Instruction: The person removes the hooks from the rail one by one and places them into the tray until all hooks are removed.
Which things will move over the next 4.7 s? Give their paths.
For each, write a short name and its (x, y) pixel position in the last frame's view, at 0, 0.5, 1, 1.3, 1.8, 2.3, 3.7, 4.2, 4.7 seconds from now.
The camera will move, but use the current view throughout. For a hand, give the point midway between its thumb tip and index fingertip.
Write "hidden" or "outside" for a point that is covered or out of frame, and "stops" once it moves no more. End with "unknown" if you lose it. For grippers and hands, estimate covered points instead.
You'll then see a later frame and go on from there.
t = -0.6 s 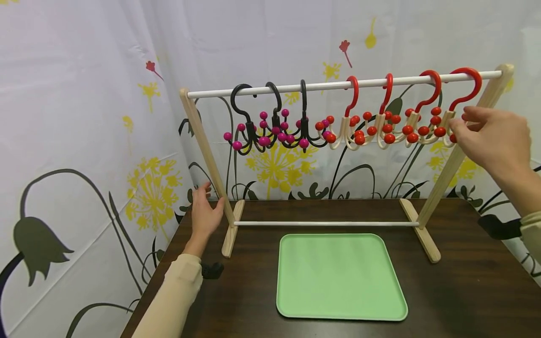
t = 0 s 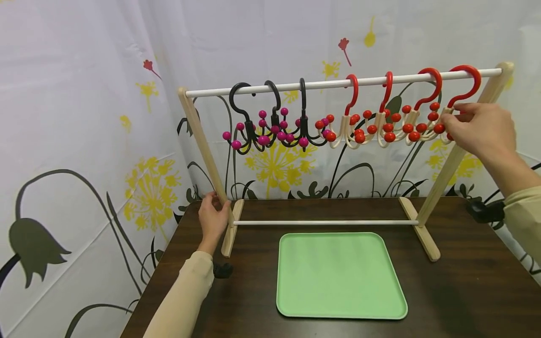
red and cream multi-prong hook: (446, 115) (448, 115) (453, 107) (459, 99) (457, 93) (470, 104) (380, 237) (374, 240) (373, 240)
right hand: (437, 113) (437, 113) (443, 107) (448, 99) (447, 91) (460, 99) (367, 234) (359, 238) (359, 237)

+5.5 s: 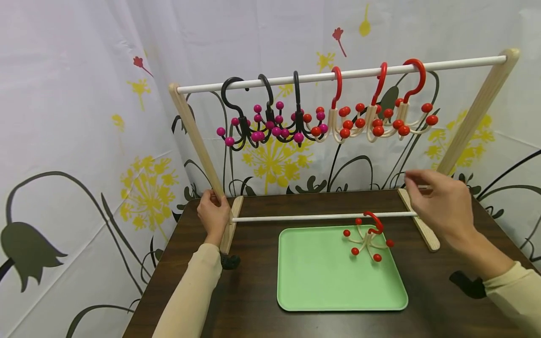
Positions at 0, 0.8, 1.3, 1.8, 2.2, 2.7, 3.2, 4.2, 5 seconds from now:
red and cream multi-prong hook: (402, 112) (402, 112) (403, 111) (406, 109) (414, 103) (432, 96) (452, 100) (407, 249) (383, 262)
right hand: (393, 178) (397, 104) (390, 107) (393, 107) (402, 99) (418, 91) (440, 96) (394, 245) (371, 254)

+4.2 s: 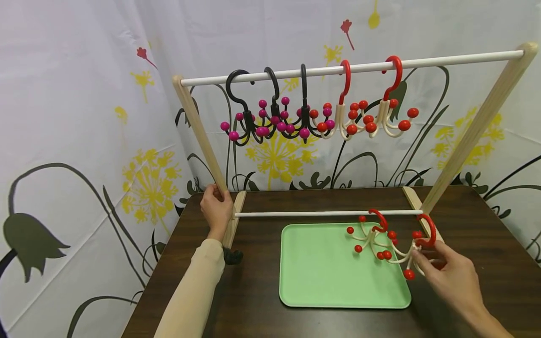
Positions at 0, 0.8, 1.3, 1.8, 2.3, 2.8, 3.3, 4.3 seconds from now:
red and cream multi-prong hook: (414, 251) (388, 263) (387, 261) stops
right hand: (400, 246) (375, 255) (375, 252) (392, 247) (412, 179) (392, 99) (370, 106) (373, 107)

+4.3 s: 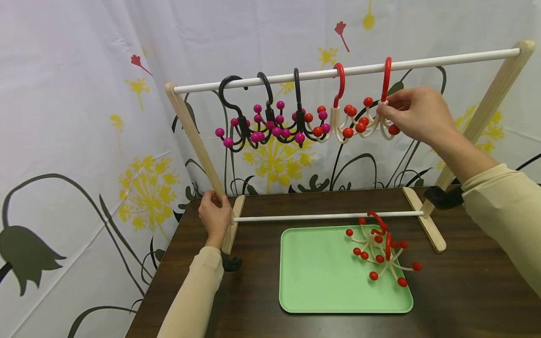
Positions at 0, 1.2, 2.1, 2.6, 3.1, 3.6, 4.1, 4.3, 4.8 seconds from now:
red and cream multi-prong hook: (382, 109) (451, 184) (393, 296) (378, 287) (381, 283) stops
right hand: (368, 109) (436, 185) (377, 289) (365, 283) (368, 278) (374, 281) (410, 248) (409, 212) (356, 132)

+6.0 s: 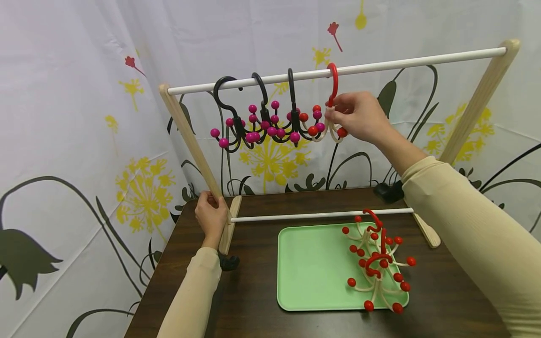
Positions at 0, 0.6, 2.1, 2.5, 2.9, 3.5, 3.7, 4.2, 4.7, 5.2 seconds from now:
red and cream multi-prong hook: (330, 114) (342, 105) (335, 205) (332, 226) (332, 231) (338, 237) stops
right hand: (316, 113) (327, 103) (321, 201) (317, 222) (318, 227) (322, 233) (323, 234) (329, 233) (325, 201) (317, 125)

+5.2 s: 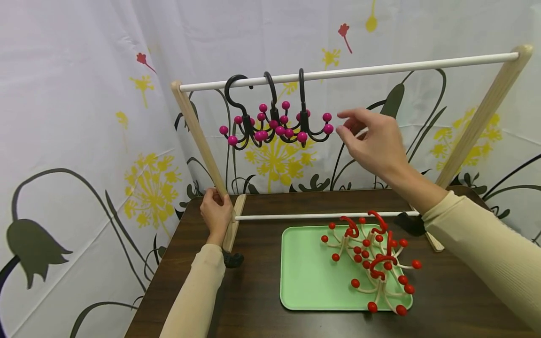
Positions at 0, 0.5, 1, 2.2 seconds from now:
black hook with magenta beads: (304, 118) (304, 118) (304, 117) (317, 111)
right hand: (326, 125) (298, 111) (293, 119) (305, 112)

